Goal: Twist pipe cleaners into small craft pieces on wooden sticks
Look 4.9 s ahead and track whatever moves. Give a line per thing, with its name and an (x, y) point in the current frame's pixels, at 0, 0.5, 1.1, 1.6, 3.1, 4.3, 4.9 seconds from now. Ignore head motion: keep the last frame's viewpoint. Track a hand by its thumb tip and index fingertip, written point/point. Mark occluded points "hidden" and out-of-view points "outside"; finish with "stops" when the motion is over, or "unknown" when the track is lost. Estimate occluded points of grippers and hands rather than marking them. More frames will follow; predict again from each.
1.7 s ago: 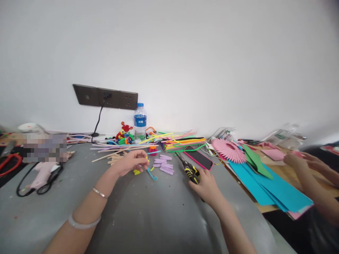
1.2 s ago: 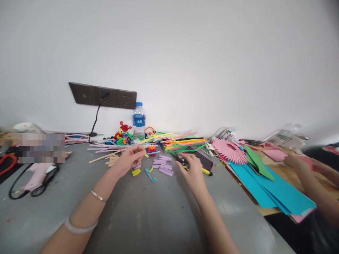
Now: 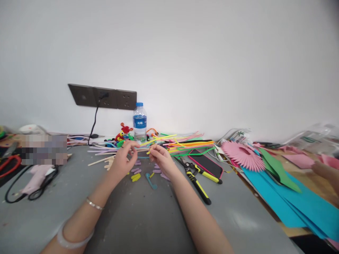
short yellow pipe cleaner piece: (148, 152) (148, 155) (148, 154) (148, 157) (147, 160) (147, 162) (146, 157)
left hand: (138, 151)/(140, 150) (145, 155)/(144, 157) (148, 155)/(146, 155) (150, 158)/(146, 159) (149, 162)/(149, 165) (148, 161)/(150, 166) (146, 157)/(145, 162)
right hand: (150, 150)/(151, 153) (147, 153)/(148, 156) (149, 153)/(151, 155) (148, 155)/(150, 157) (147, 162)/(150, 162) (146, 164)/(149, 163) (147, 161)/(147, 150)

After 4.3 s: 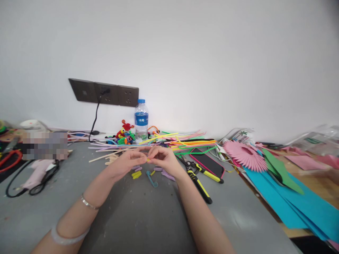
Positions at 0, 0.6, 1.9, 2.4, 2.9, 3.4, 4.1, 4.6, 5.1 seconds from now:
short yellow pipe cleaner piece: (148, 160) (147, 155) (148, 152) (146, 151) (148, 150) (149, 154) (150, 157) (151, 158) (151, 155)
left hand: (149, 158)/(151, 164) (148, 155)/(147, 160) (147, 152)/(146, 155) (145, 151)/(144, 153) (147, 151)/(146, 153) (149, 154)/(148, 156) (151, 156)/(148, 159) (151, 158)/(148, 160) (150, 156)/(148, 157)
right hand: (147, 162)/(150, 160) (149, 159)/(148, 148) (147, 152)/(149, 154) (145, 152)/(148, 152) (149, 149)/(150, 153) (149, 152)/(151, 156) stops

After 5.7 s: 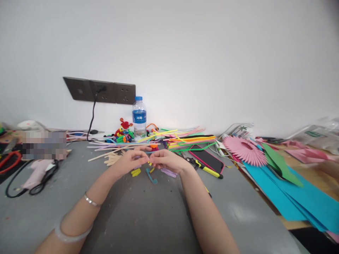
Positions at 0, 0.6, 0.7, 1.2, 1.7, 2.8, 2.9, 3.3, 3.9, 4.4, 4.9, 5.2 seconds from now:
short yellow pipe cleaner piece: (150, 162) (147, 154) (146, 154) (144, 148) (146, 154) (147, 158) (146, 155) (145, 147) (146, 156) (144, 149) stops
left hand: (150, 158)/(149, 165) (149, 153)/(146, 159) (148, 152)/(146, 159) (144, 147)/(143, 152) (148, 153)/(146, 159) (150, 159)/(146, 165) (148, 155)/(145, 160) (145, 147)/(145, 150) (149, 156)/(147, 160) (143, 148)/(143, 151) (143, 147)/(143, 149) (143, 146)/(144, 149)
right hand: (149, 161)/(151, 165) (147, 154)/(149, 159) (146, 155)/(148, 160) (150, 151)/(157, 157) (145, 153)/(149, 156) (146, 158)/(150, 161) (146, 153)/(149, 157) (146, 146)/(147, 151) (146, 153)/(149, 157) (146, 146)/(147, 152) (145, 151)/(142, 148) (147, 150)/(146, 151)

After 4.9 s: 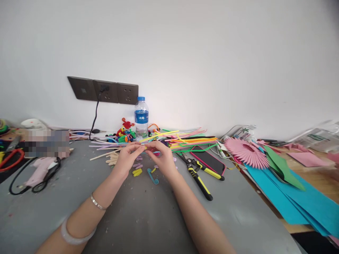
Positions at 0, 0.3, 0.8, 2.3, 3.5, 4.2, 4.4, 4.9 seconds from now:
short yellow pipe cleaner piece: (146, 148) (147, 150) (147, 162) stops
short yellow pipe cleaner piece: (153, 170) (153, 170) (153, 170) (150, 153) (147, 150) (149, 157) (149, 156) (150, 154)
left hand: (145, 147)/(145, 149) (145, 146)/(145, 148) (139, 143)/(141, 145) (148, 152)/(146, 154) (148, 148)/(149, 153) (151, 155)/(152, 160) stops
right hand: (146, 150)/(144, 148) (149, 150)/(148, 151) (149, 160)/(145, 158) (150, 150)/(152, 154) (150, 151)/(149, 155) (150, 158)/(147, 155) (149, 156)/(147, 152) (149, 156)/(152, 158)

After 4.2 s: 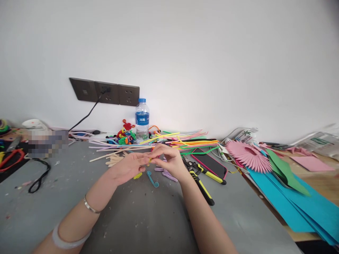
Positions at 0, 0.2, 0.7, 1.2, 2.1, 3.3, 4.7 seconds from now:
short yellow pipe cleaner piece: (150, 160) (150, 159) (150, 157) (152, 165) (152, 161) (149, 153) (150, 155)
left hand: (152, 158)/(152, 163) (151, 156)/(152, 159) (153, 155)/(151, 161) (155, 163)/(152, 168) (155, 158)/(152, 166) (151, 150)/(150, 158) (151, 153)/(153, 157)
right hand: (151, 161)/(148, 158) (150, 158)/(148, 155) (150, 159)/(153, 161) (149, 167)/(153, 167) (153, 162)/(155, 162) (150, 155)/(152, 157) (150, 157)/(150, 154)

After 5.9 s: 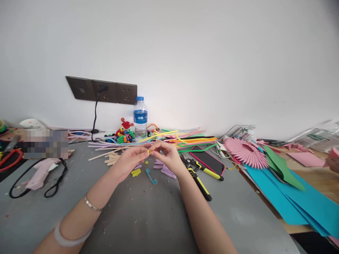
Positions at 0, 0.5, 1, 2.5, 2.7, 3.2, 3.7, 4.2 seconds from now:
short yellow pipe cleaner piece: (149, 152) (149, 155) (151, 161) (150, 155) (148, 148) (149, 146) (146, 149) (148, 163)
left hand: (151, 152)/(150, 157) (153, 156)/(150, 163) (154, 162)/(149, 170) (152, 153)/(149, 161) (148, 148)/(148, 153) (143, 145)/(145, 147) (145, 148)/(146, 147) (148, 163)/(148, 164)
right hand: (149, 152)/(150, 152) (149, 155)/(151, 157) (150, 159)/(153, 164) (150, 152)/(152, 158) (148, 147)/(151, 154) (150, 143)/(150, 150) (147, 146)/(147, 152) (168, 134)/(165, 140)

